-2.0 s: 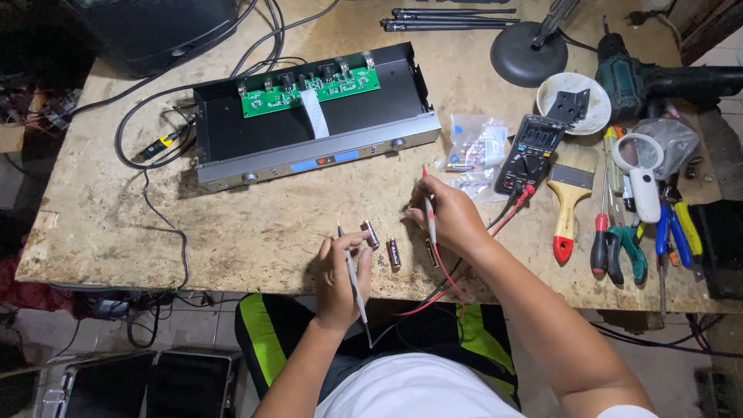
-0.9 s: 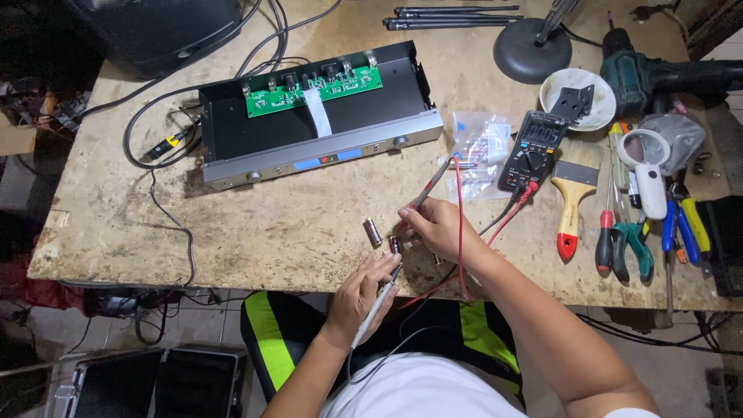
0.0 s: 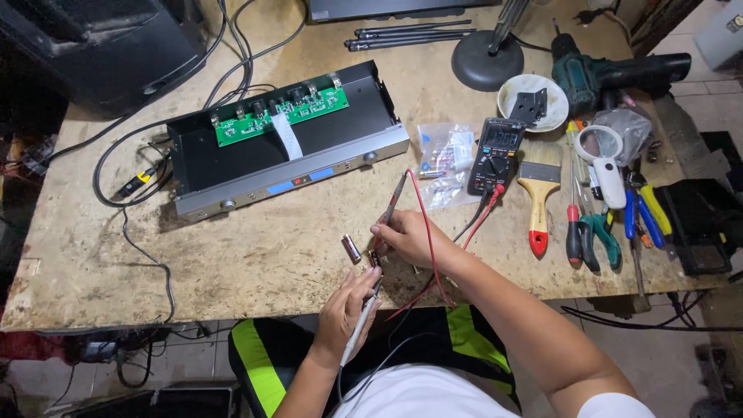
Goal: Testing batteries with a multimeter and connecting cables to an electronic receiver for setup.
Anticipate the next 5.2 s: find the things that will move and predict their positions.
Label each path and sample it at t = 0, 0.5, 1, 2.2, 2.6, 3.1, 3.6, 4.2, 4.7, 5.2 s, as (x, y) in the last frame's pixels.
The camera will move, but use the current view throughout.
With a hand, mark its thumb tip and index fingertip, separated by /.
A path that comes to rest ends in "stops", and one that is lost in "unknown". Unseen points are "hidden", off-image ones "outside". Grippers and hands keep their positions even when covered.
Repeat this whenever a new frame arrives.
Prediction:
grey multimeter probe with red lead: (394, 201) (394, 202) (395, 204) (454, 138) (458, 139) (451, 141) (456, 128) (505, 178) (493, 195) (539, 218)
grey multimeter probe with black lead: (361, 322) (360, 321) (360, 321) (313, 284) (303, 281) (293, 263) stops
clear plastic bag of batteries: (446, 159) (446, 159) (446, 159) (435, 160) (431, 149) (422, 146) (389, 162) (435, 164) (443, 170) (443, 177)
left hand: (380, 301)/(377, 278) (380, 300)/(378, 277) (379, 299)/(377, 274) (310, 270)/(316, 252) (288, 271)/(308, 242) (382, 217)/(359, 164) (407, 193)/(405, 173) (441, 190)/(439, 172) (448, 190)/(445, 173) (435, 190)/(418, 169)
right hand: (370, 227)/(380, 245) (371, 227)/(376, 241) (373, 227)/(381, 245) (474, 122)/(453, 130) (470, 129)/(449, 132) (443, 139)/(430, 132) (419, 126)/(425, 109) (477, 172)/(495, 162) (471, 191)/(481, 179) (497, 204)/(532, 198)

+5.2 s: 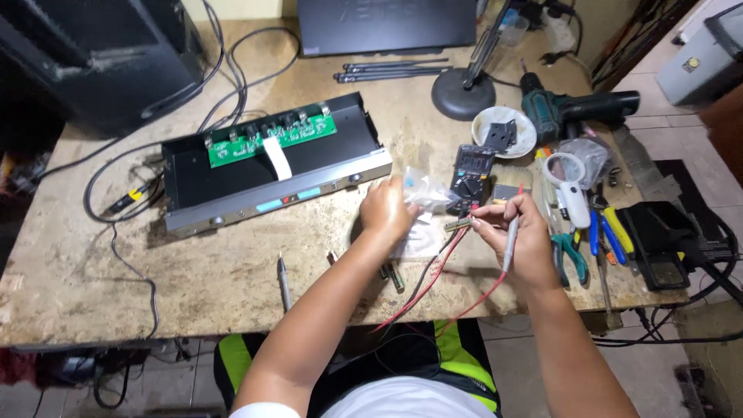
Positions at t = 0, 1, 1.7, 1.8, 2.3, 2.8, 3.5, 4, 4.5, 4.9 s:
grey multimeter probe with red lead: (512, 235) (345, 266) (330, 276) (331, 280) (328, 301) (291, 329) (324, 292) (325, 289) stops
grey multimeter probe with black lead: (283, 282) (277, 306) (272, 349) (276, 349) (273, 348) (227, 331) (234, 335) stops
black and red AA battery: (332, 258) (332, 258) (332, 258) (332, 273) (318, 289) (285, 291) (288, 286) stops
black and red AA battery: (460, 224) hidden hidden hidden (352, 257) stops
left hand: (419, 210)/(402, 190) (269, 335)/(289, 314) (285, 342)/(289, 325) (291, 341)/(293, 330) (293, 331)/(290, 336) (245, 313)/(249, 305) (254, 316)/(258, 311) stops
right hand: (474, 221)/(506, 216) (352, 279)/(349, 254) (316, 258)/(308, 244) (317, 267)/(311, 257) (319, 290)/(310, 278) (282, 319)/(281, 300) (313, 283)/(312, 277) (314, 281)/(315, 278) (314, 282)/(313, 279) (312, 280)/(309, 283)

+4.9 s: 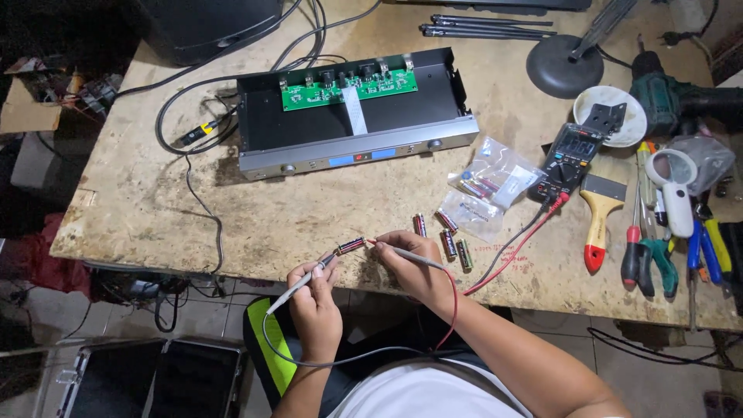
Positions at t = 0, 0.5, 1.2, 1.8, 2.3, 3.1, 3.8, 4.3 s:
grey multimeter probe with red lead: (406, 254) (412, 276) (555, 255) (558, 263) stops
grey multimeter probe with black lead: (301, 282) (302, 297) (563, 288) (567, 245) stops
black and red AA battery: (351, 245) (351, 245) (354, 244) (432, 263) stops
black and red AA battery: (446, 221) (446, 221) (446, 221) (446, 221) (449, 213) (471, 252) stops
left hand: (316, 272)/(319, 268) (315, 284)/(311, 271) (355, 252)/(350, 235) (439, 265)/(433, 246) (426, 240)/(425, 220) (421, 248)/(404, 209) (468, 176)/(460, 154) (454, 174)/(452, 158)
right hand: (378, 244)/(373, 247) (385, 260)/(382, 249) (550, 274)/(553, 263) (466, 253)/(464, 237) (454, 219)/(455, 212) (479, 257)/(478, 247) (516, 206)/(520, 196) (480, 181)/(488, 180)

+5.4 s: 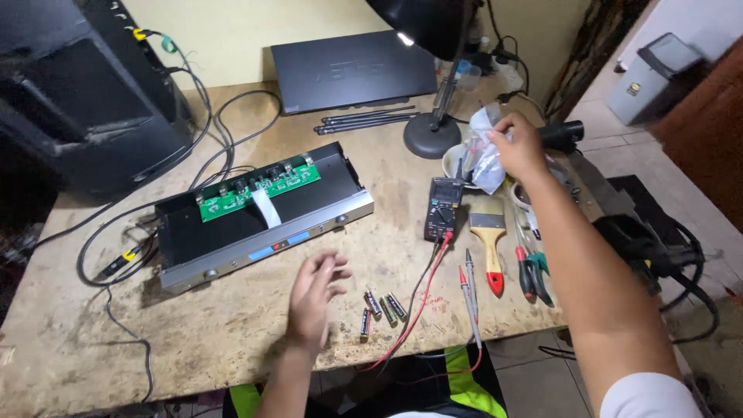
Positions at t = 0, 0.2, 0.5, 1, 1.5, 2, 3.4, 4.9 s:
clear plastic bag of batteries: (488, 149) (478, 157) (490, 160) (465, 165) (465, 165) (465, 165) (465, 165) hidden
large black speaker: (93, 99) (93, 99) (93, 99) (93, 99) (93, 99) (93, 99) (93, 99) (60, 85)
left hand: (328, 263)/(339, 253) (196, 392)/(193, 384) outside outside outside outside (126, 289)/(129, 292) outside
right hand: (490, 132)/(498, 133) (489, 145)/(493, 142) (513, 140)/(516, 134) (373, 245)/(372, 232) (326, 320)/(317, 310) (294, 343)/(286, 332) (393, 249)/(400, 224) (116, 120)/(162, 98)

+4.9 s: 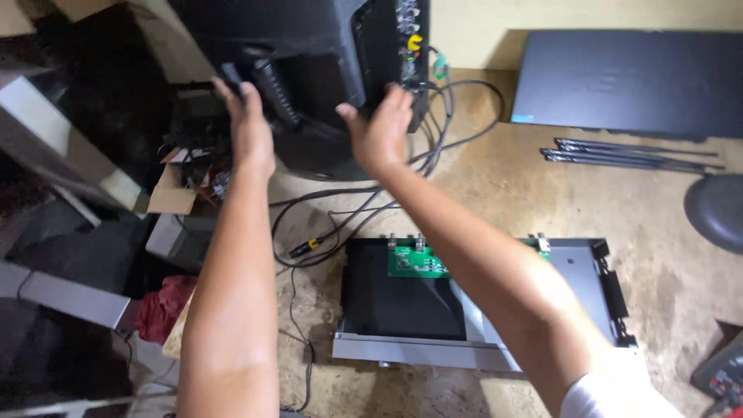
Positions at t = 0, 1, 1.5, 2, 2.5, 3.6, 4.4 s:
left hand: (242, 85)/(213, 79) (265, 179)/(229, 162) (244, 326)/(201, 317) (242, 324)/(210, 315) (241, 320)/(212, 312) (241, 319)/(213, 311) (243, 315)/(217, 308)
right hand: (341, 107)/(389, 87) (415, 78)/(416, 89) (418, 67)/(411, 71) (419, 70)/(413, 59) (419, 64)/(413, 48) (409, 82)/(423, 54) (419, 17)/(421, 28)

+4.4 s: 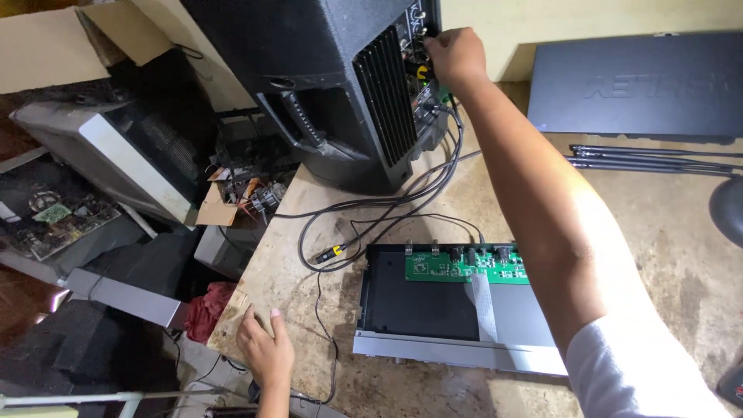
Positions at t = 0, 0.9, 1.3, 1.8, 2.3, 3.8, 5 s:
black audio cable with yellow-banded plug: (330, 253) (330, 253) (330, 253) (330, 253) (330, 253) (330, 253) (359, 221)
left hand: (273, 313)/(251, 306) (280, 313)/(257, 306) (277, 312)/(256, 308) (277, 312)/(257, 306) (275, 313)/(256, 307) (293, 283)/(292, 269) (370, 232)/(361, 221)
right hand: (427, 39)/(431, 49) (457, 69)/(456, 68) (427, 53)/(433, 33) (425, 45)/(430, 38) (433, 40)/(431, 37) (465, 46)/(485, 66) (351, 212)/(361, 209)

